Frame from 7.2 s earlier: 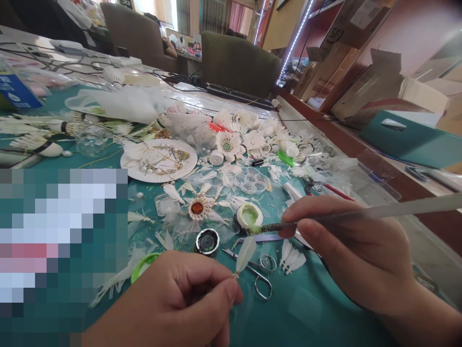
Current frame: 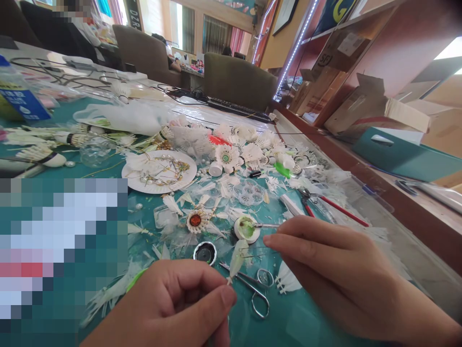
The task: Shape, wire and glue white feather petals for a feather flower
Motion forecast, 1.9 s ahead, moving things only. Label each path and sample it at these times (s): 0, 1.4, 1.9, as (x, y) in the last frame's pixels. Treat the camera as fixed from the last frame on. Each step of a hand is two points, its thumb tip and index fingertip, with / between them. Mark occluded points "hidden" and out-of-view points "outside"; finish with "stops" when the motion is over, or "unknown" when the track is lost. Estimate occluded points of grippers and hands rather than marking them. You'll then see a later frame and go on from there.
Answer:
right hand: (292, 251)/(261, 246) (308, 217)/(290, 205) (300, 192)/(289, 188)

